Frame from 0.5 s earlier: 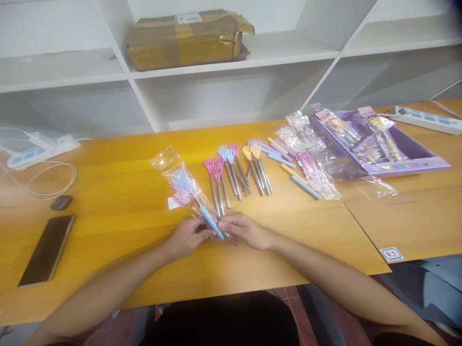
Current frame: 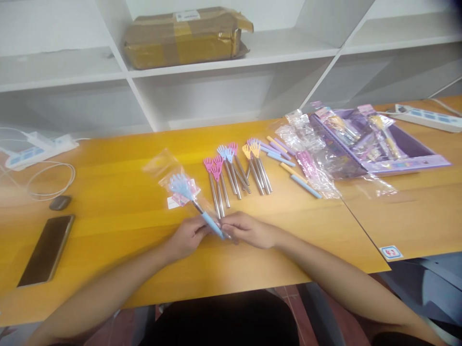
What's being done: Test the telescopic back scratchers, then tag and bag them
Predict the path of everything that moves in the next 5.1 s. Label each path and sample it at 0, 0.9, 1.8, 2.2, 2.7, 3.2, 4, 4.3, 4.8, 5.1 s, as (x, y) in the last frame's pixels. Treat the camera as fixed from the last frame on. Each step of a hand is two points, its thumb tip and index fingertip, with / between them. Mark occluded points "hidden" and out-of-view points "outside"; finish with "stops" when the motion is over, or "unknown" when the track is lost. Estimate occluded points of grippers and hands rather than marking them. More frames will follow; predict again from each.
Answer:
blue back scratcher in clear bag: (198, 207) (201, 242) (199, 231) (199, 234) (195, 245) (195, 253) (199, 260) (201, 262) stops
pink paper tag: hidden (188, 187) (230, 177) (227, 199) (220, 214) (214, 215) (213, 221) (214, 222) (221, 218) (220, 215)
left hand: (213, 227)/(220, 230) (206, 229)/(205, 235) (195, 209)/(202, 220) (201, 208)/(200, 210) (203, 209)/(206, 207) (206, 212)/(209, 214) (203, 211)/(199, 217) (206, 214)/(201, 220) (207, 214)/(202, 222) (207, 214)/(199, 224)
right hand: (222, 229)/(232, 239) (186, 196)/(183, 180) (230, 176)/(234, 173) (230, 198)/(233, 203) (225, 217)/(225, 218) (220, 221)/(219, 224) (219, 225)/(216, 228) (215, 227)/(216, 228) (218, 223)/(223, 224) (219, 220)/(228, 221)

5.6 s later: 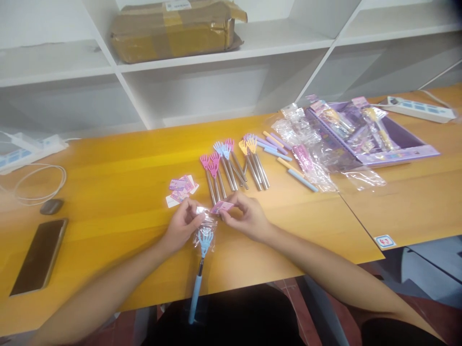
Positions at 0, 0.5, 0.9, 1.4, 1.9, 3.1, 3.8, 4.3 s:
blue back scratcher in clear bag: (201, 265) (202, 266) (201, 270) (203, 273) stops
pink paper tag: (222, 207) (222, 225) (216, 234) (211, 208) (208, 208) (207, 209) (206, 216) (202, 226)
left hand: (205, 213)/(194, 218) (205, 211)/(201, 214) (196, 204)/(197, 213) (197, 203)/(196, 212) (200, 202)/(198, 212) stops
right hand: (220, 212)/(229, 213) (222, 228)/(225, 228) (218, 239)/(219, 237) (216, 212)/(210, 203) (216, 211)/(218, 207) (216, 211)/(218, 209) (215, 216)/(212, 215) (214, 223)/(206, 220)

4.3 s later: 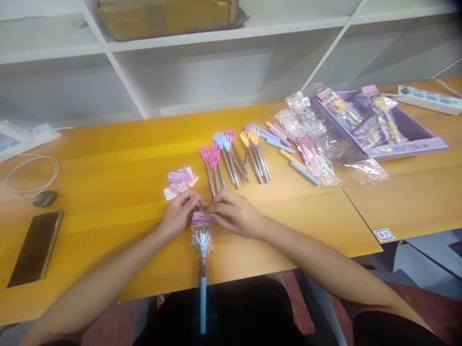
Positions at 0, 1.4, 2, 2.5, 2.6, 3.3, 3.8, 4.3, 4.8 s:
blue back scratcher in clear bag: (204, 268) (211, 257) (202, 262) (202, 256) (203, 258) (205, 248) (204, 226) (203, 224) (222, 210)
pink paper tag: (201, 219) (211, 208) (213, 213) (210, 207) (209, 207) (203, 199) (177, 179) (176, 176) (193, 159)
left hand: (199, 196)/(199, 205) (212, 216)/(215, 209) (215, 222)/(214, 218) (210, 215)/(212, 210) (210, 214)/(209, 211) (201, 201)/(192, 203) (186, 189)/(181, 190) (180, 187)/(175, 188) (179, 185)/(190, 190)
right hand: (213, 216)/(205, 213) (219, 210)/(216, 208) (219, 220)/(213, 218) (215, 220)/(213, 219) (212, 218)/(219, 218) (219, 199)/(228, 198) (210, 229)/(213, 221) (208, 238)/(210, 227) (223, 214)/(223, 207)

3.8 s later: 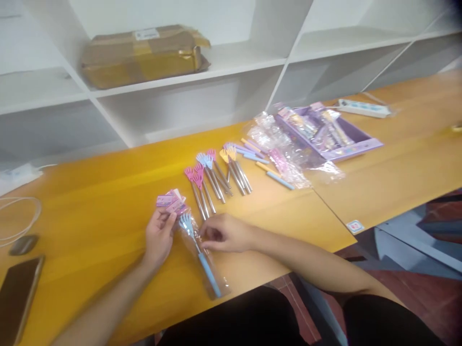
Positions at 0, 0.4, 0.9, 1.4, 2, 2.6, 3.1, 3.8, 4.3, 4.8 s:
blue back scratcher in clear bag: (198, 248) (196, 246) (212, 229) (322, 126) (339, 130) stops
pink paper tag: (168, 205) (167, 202) (181, 185) (311, 91) (326, 107) stops
yellow-claw telescopic back scratcher: (239, 168) (239, 168) (239, 168) (239, 168) (239, 168) (239, 169) (260, 164) (235, 191) (203, 225) (225, 197)
yellow handle sleeve: (263, 167) (263, 167) (263, 167) (263, 167) (263, 167) (263, 167) hidden hidden (201, 253) (197, 232)
left hand: (177, 213)/(173, 214) (171, 212)/(167, 213) (170, 211)/(181, 213) (183, 221)/(193, 228) (194, 232)/(194, 239) (193, 238)/(193, 241) (194, 238)/(194, 242) (194, 240)/(197, 245) (202, 245)/(205, 241) (199, 235)/(203, 236)
right hand: (203, 250)/(206, 241) (202, 260)/(204, 248) (212, 235)/(213, 227) (349, 93)/(364, 81) (264, 158)/(259, 159) (241, 175)/(245, 173) (256, 166)/(256, 165) (262, 165)/(262, 161) (207, 244)/(209, 239) (223, 200)/(220, 215)

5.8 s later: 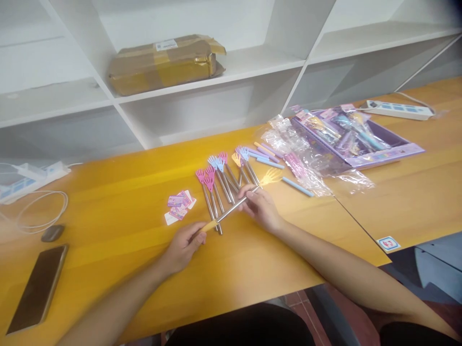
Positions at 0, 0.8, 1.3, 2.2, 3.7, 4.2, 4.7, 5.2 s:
yellow-claw telescopic back scratcher: (248, 196) (247, 206) (245, 207) (235, 203) (223, 218) (221, 220) (220, 216) (209, 142)
yellow handle sleeve: (204, 229) (199, 226) (199, 228) (195, 229) (191, 234) (192, 234) (192, 231) (157, 166)
left hand: (204, 233)/(211, 231) (202, 227)/(208, 223) (203, 229)/(209, 227) (193, 223)/(197, 226) (186, 225)/(190, 228) (187, 226)/(190, 230) (185, 226)/(188, 230) (141, 190)/(151, 166)
right hand: (246, 192)/(240, 198) (245, 207)/(234, 211) (237, 213)/(227, 217) (249, 181)/(250, 188) (226, 216)/(232, 213) (223, 222)/(228, 218) (221, 220)/(227, 216) (223, 134)/(237, 147)

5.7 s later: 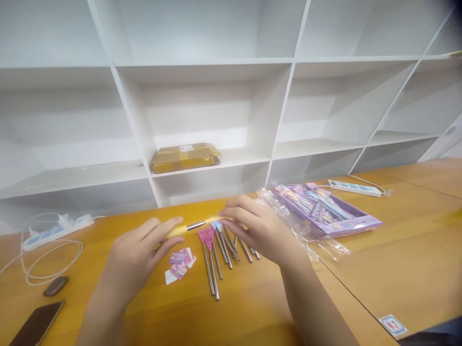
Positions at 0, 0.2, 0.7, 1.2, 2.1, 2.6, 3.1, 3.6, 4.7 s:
yellow-claw telescopic back scratcher: (208, 220) (208, 228) (205, 226) (212, 189) (206, 181) (210, 183) (208, 188) (211, 187) (207, 190)
yellow handle sleeve: (175, 232) (180, 236) (144, 219) (112, 203) (106, 196) (107, 201) (116, 204) (120, 204) (147, 202)
left hand: (178, 237)/(182, 221) (181, 240)/(192, 227) (191, 237)/(207, 224) (112, 200)/(113, 200) (115, 195)/(114, 193) (120, 198)/(109, 199) (129, 199)/(120, 204) (130, 199)/(124, 205) (157, 198)/(151, 202)
right hand: (227, 220)/(218, 217) (223, 224)/(216, 223) (214, 223)/(204, 225) (295, 174)/(288, 176) (291, 173)/(281, 171) (293, 173)/(282, 172) (285, 178)/(275, 176) (290, 180)/(278, 175) (257, 191)/(241, 184)

